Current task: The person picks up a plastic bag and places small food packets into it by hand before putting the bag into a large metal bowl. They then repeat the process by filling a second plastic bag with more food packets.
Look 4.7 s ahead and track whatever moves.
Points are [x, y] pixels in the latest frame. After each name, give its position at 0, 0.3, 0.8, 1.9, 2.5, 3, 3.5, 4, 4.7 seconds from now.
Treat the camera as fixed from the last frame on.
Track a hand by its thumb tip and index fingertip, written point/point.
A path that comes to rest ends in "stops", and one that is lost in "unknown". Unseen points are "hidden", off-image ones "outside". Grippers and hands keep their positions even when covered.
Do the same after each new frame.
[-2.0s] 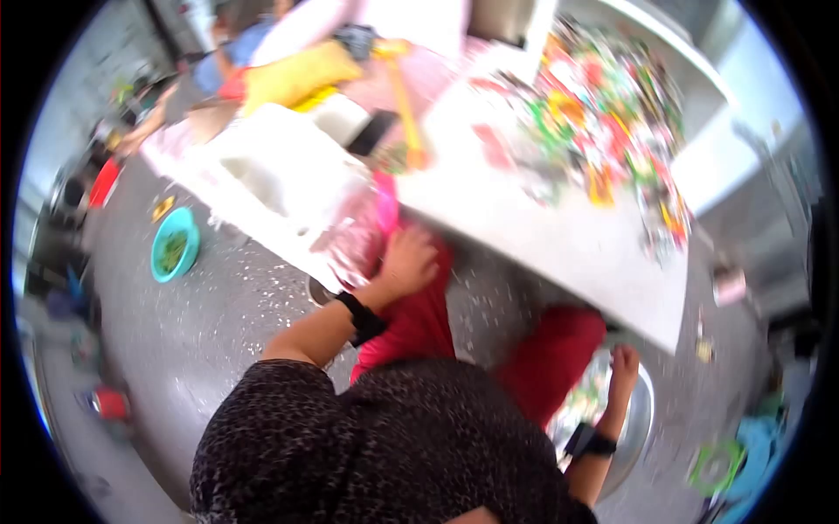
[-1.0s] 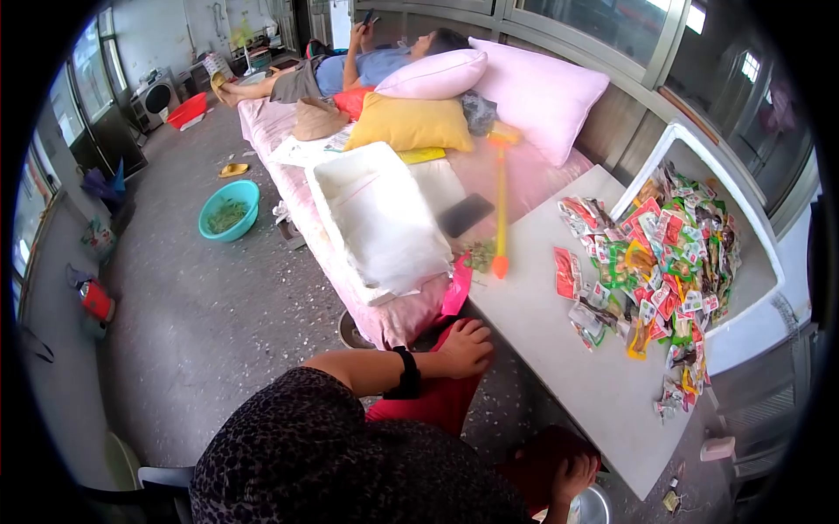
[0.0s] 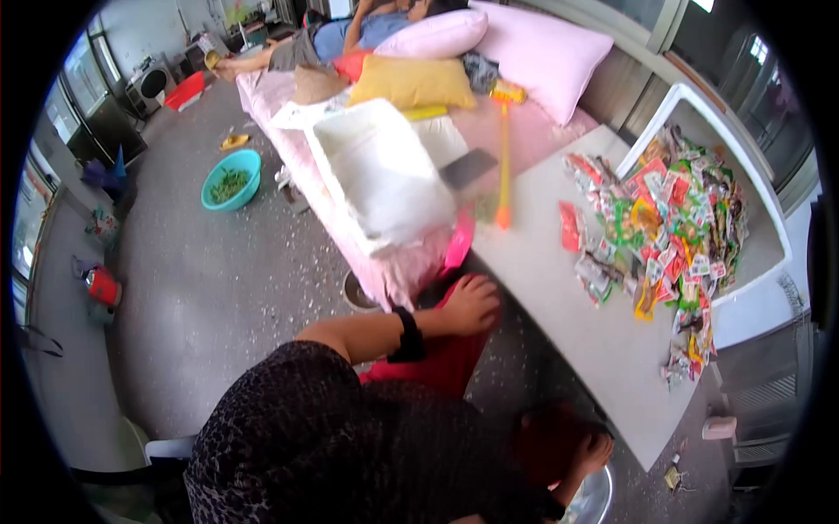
clear plastic bag: hidden hidden [401, 210] [605, 351] [554, 296] [551, 290] [549, 285] [561, 278] [553, 275]
left hand: [490, 319]/[495, 305] [463, 246]/[466, 230] [403, 195]/[394, 194] [593, 332]/[602, 334] [559, 295]/[561, 281] [566, 320]/[558, 321] [565, 318]/[561, 320] [565, 306]/[563, 299] [559, 319]/[560, 316]
right hand: [592, 436]/[602, 435] [590, 436]/[600, 433] [584, 427]/[593, 423] [606, 399]/[605, 394] [565, 331]/[566, 327] [560, 328]/[562, 322] [575, 319]/[571, 319] [573, 316]/[570, 314] [629, 293]/[632, 286]

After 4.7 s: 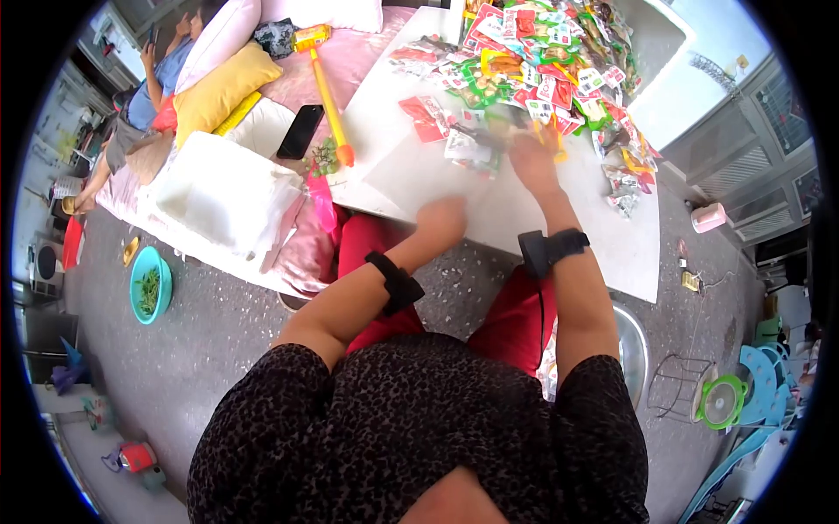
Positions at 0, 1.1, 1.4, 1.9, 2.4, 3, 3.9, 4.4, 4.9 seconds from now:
clear plastic bag: [422, 178] [432, 196] [429, 192] [434, 192] [427, 189] [459, 207] [459, 207] [426, 193] [431, 192]
clear packet of dark meat with red label: [496, 128] [508, 220] [476, 207] [451, 205] [430, 179] [468, 198] [468, 198] [435, 186] [439, 190]
clear packet of dark meat with red label: hidden hidden hidden hidden hidden hidden [535, 149] [539, 221] [523, 242]
left hand: [457, 214]/[457, 211] [469, 218]/[471, 209] [466, 212]/[467, 205] [476, 224]/[477, 219] [478, 212]/[484, 195] [525, 133]/[524, 127] [503, 114]/[506, 116] [469, 217]/[460, 210] [465, 225]/[461, 220]
right hand: [515, 148]/[515, 139] [529, 218]/[526, 213] [499, 209]/[494, 204] [483, 218]/[484, 219] [513, 206]/[514, 198] [535, 211]/[538, 204] [559, 200]/[558, 191] [567, 241]/[562, 226] [549, 257]/[544, 246]

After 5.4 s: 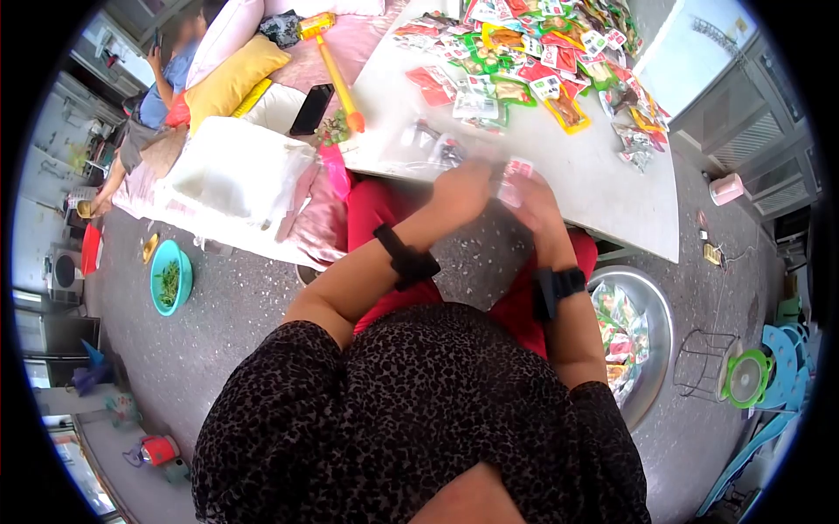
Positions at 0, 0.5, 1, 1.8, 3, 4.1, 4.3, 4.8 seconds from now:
clear packet of dark meat with red label: [426, 136] [431, 139] [446, 137] [451, 129] [423, 133] [445, 145] [448, 145] hidden
clear packet of dark meat with red label: [488, 168] [450, 161] [416, 151] [423, 148] [409, 156] [417, 159] [418, 158] hidden
clear packet of dark meat with white label: [613, 101] [613, 101] [613, 101] [616, 103] [531, 222] [523, 206] [518, 203] [463, 172]
left hand: [486, 181]/[482, 179] [485, 186]/[487, 175] [471, 185]/[475, 167] [471, 181]/[469, 175] [489, 199]/[493, 171] [468, 187]/[464, 181] [471, 187]/[467, 184] [480, 195]/[477, 190]
right hand: [511, 175]/[502, 165] [485, 169]/[481, 170] [539, 157]/[537, 153] [619, 108]/[621, 108] [550, 222]/[536, 219] [565, 217]/[553, 215] [560, 209]/[544, 210] [510, 177]/[493, 175]

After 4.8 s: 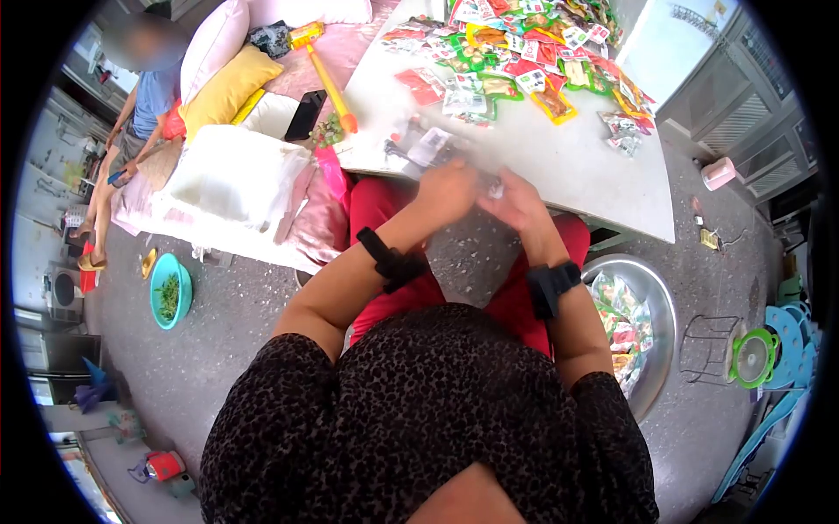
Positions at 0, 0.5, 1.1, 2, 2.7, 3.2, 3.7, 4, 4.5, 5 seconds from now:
clear plastic bag: [430, 151] [424, 149] [405, 150] [447, 121] [497, 181] [533, 254] [517, 257] [562, 260] [629, 310] [597, 297]
clear packet of dark meat with white label: [455, 162] [428, 144] [389, 143] hidden [526, 212] [575, 278] [562, 282] [601, 283] hidden hidden
left hand: [473, 183]/[470, 179] [470, 183]/[466, 182] [454, 192]/[450, 170] [424, 142]/[434, 127] [457, 135]/[460, 133] [479, 230]/[489, 219] [508, 230]/[507, 230] [516, 210]/[523, 202] [432, 223]/[432, 218] [415, 225]/[415, 219]
right hand: [501, 164]/[485, 164] [482, 166]/[479, 170] [464, 158]/[457, 153] [501, 140]/[508, 127] [525, 187]/[529, 183] [553, 241]/[550, 240] [528, 264]/[530, 245] [581, 251]/[581, 245] [647, 300]/[648, 301] [599, 300]/[597, 300]

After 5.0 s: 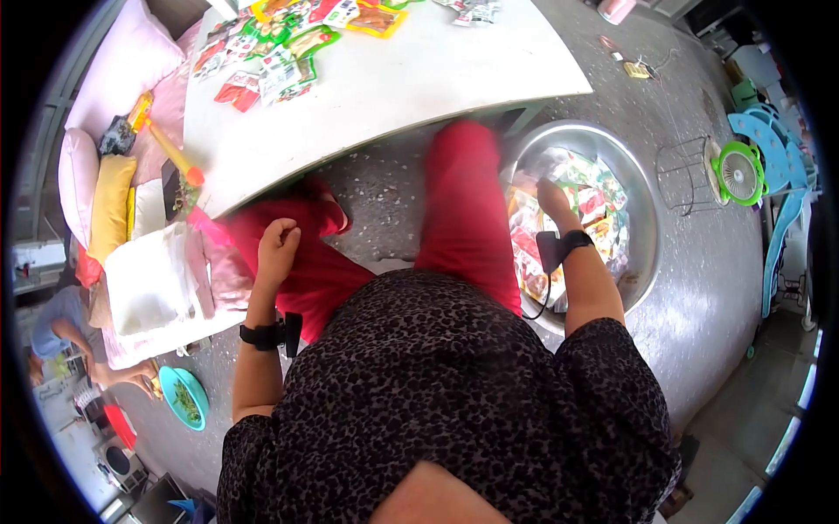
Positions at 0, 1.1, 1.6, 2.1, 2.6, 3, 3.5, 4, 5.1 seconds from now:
clear plastic bag: hidden [183, 272] [180, 250] [295, 167] [266, 153] [246, 154] [239, 160] [235, 163] [258, 155]
white and clear food packet: [279, 80] [279, 80] [279, 80] [279, 80] [279, 80] [279, 80] [279, 80] [279, 76] [348, 126]
left hand: [295, 231]/[293, 225] [165, 278]/[164, 281] [170, 235]/[177, 228] [224, 166]/[242, 145] [245, 150]/[236, 145] [288, 146]/[285, 147] [275, 147]/[276, 148] [280, 149]/[274, 147] [311, 138]/[310, 138]
right hand: [541, 186]/[540, 187] [450, 142]/[448, 131] [425, 132]/[426, 122] [367, 124]/[356, 124] [292, 128]/[295, 129] [282, 129]/[283, 136] [307, 86]/[311, 76] [301, 74]/[301, 58] [363, 98]/[358, 95]

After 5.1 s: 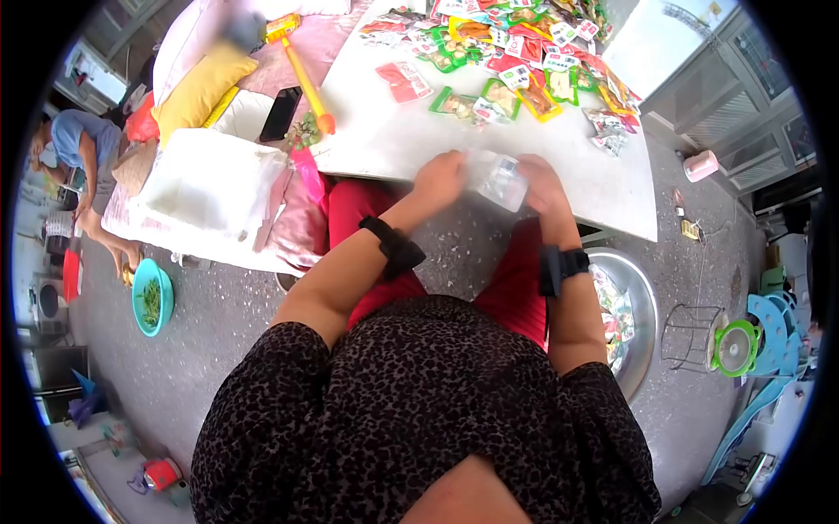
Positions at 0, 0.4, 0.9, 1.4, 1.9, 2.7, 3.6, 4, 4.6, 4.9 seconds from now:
clear plastic bag: [413, 151] [432, 154] [433, 145] [431, 140] stops
white and clear food packet: [496, 178] [468, 165] [443, 138] [428, 128] stops
pink food packet with white back: [607, 132] [607, 132] [607, 132] [607, 132] [610, 124] [566, 155] [491, 183] [488, 178] stops
left hand: [462, 167]/[459, 166] [461, 172]/[462, 167] [462, 172]/[466, 164] [462, 175]/[466, 163] [456, 176]/[454, 174] [484, 183]/[478, 162] [489, 180]/[503, 174] [486, 182]/[501, 177] [486, 182]/[493, 162] [485, 179]/[491, 158]
right hand: [516, 165]/[513, 159] [502, 171]/[506, 162] [482, 160]/[483, 151] [479, 152]/[477, 144] [604, 151]/[614, 136] [603, 168]/[594, 166] [540, 215]/[533, 201] [522, 208]/[517, 199] [512, 200]/[504, 187] [514, 197]/[511, 186]

